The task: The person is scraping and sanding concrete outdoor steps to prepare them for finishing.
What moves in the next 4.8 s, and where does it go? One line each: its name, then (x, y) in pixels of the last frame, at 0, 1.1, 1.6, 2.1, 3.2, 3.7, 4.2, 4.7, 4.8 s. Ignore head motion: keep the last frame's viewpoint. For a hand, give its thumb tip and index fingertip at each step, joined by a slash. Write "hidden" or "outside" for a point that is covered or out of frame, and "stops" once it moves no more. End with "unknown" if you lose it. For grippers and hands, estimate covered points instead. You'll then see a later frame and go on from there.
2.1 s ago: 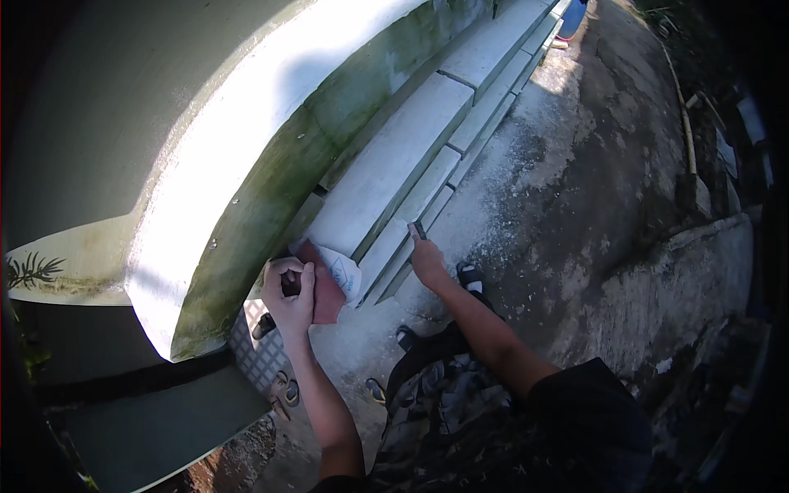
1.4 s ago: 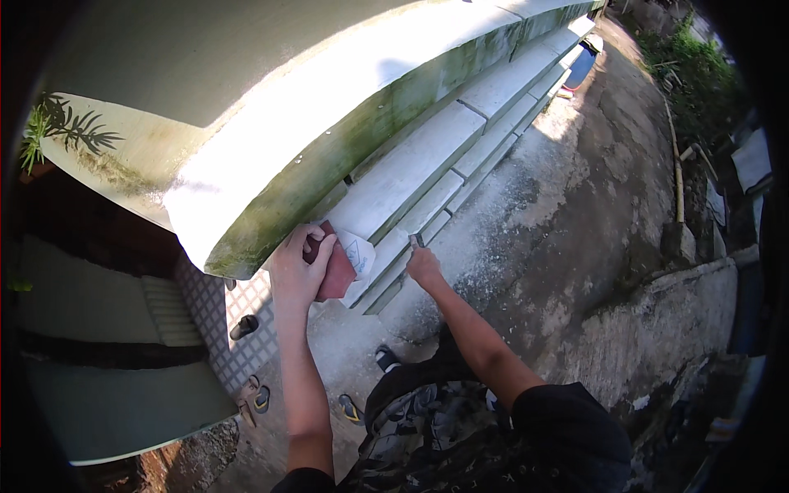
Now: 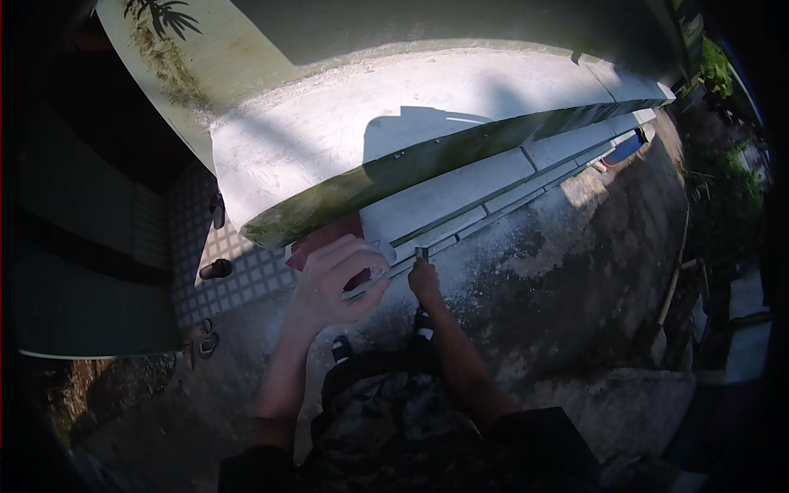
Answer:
scraper with black and yellow handle: (422, 259) (424, 253) (419, 262) (432, 264) (441, 258) (440, 260) (433, 267) (420, 269) (419, 271)
left hand: (382, 278)/(378, 269) (378, 247)/(374, 240) stops
right hand: (417, 267)/(417, 262) (419, 261)/(424, 245) (414, 269)/(421, 255) (425, 267)/(433, 254) (439, 258)/(440, 263) (439, 260)/(439, 264) (428, 261)/(426, 268) (416, 254)/(414, 265) (415, 256)/(412, 268)

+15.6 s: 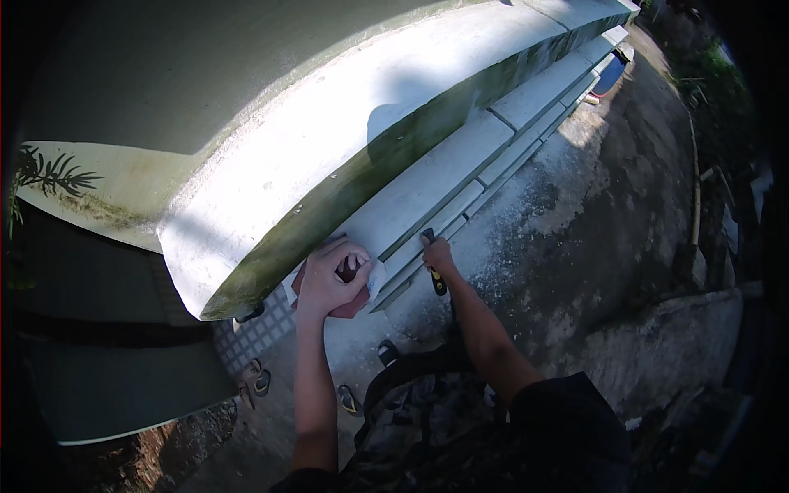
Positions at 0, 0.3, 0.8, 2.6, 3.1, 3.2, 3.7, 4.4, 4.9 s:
scraper with black and yellow handle: (433, 255) (434, 260) (438, 262) (450, 247) (451, 244) (454, 244) (451, 249) (447, 243) (447, 251)
right hand: (420, 238)/(426, 255) (420, 242)/(425, 259) (424, 245)/(430, 263) (445, 264)/(457, 263) (454, 255)/(453, 241) (455, 256)/(455, 241) (448, 265)/(450, 236) (452, 259)/(443, 231) (449, 269)/(443, 242)

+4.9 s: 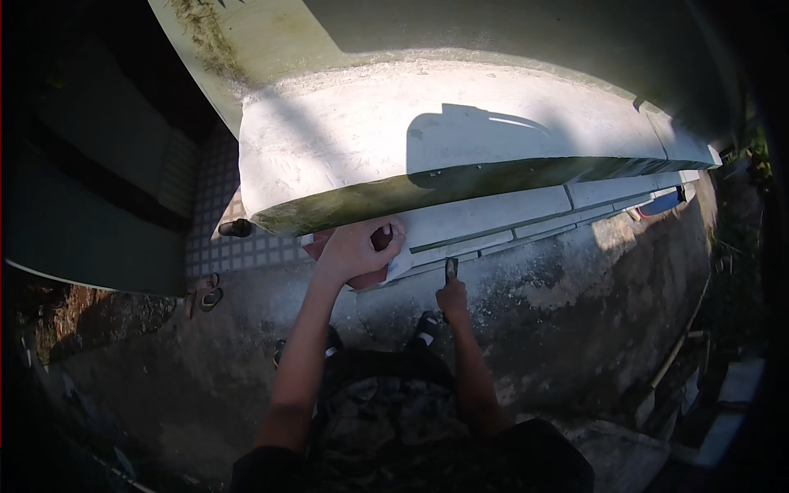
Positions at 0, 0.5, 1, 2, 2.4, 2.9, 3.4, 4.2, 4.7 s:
right hand: (444, 290)/(452, 264) (441, 288)/(453, 265) (441, 285)/(452, 262) (438, 283)/(451, 257) (436, 283)/(451, 257) (434, 285)/(450, 258) (438, 279)/(452, 253) (445, 275)/(443, 283) (445, 270)/(447, 277)

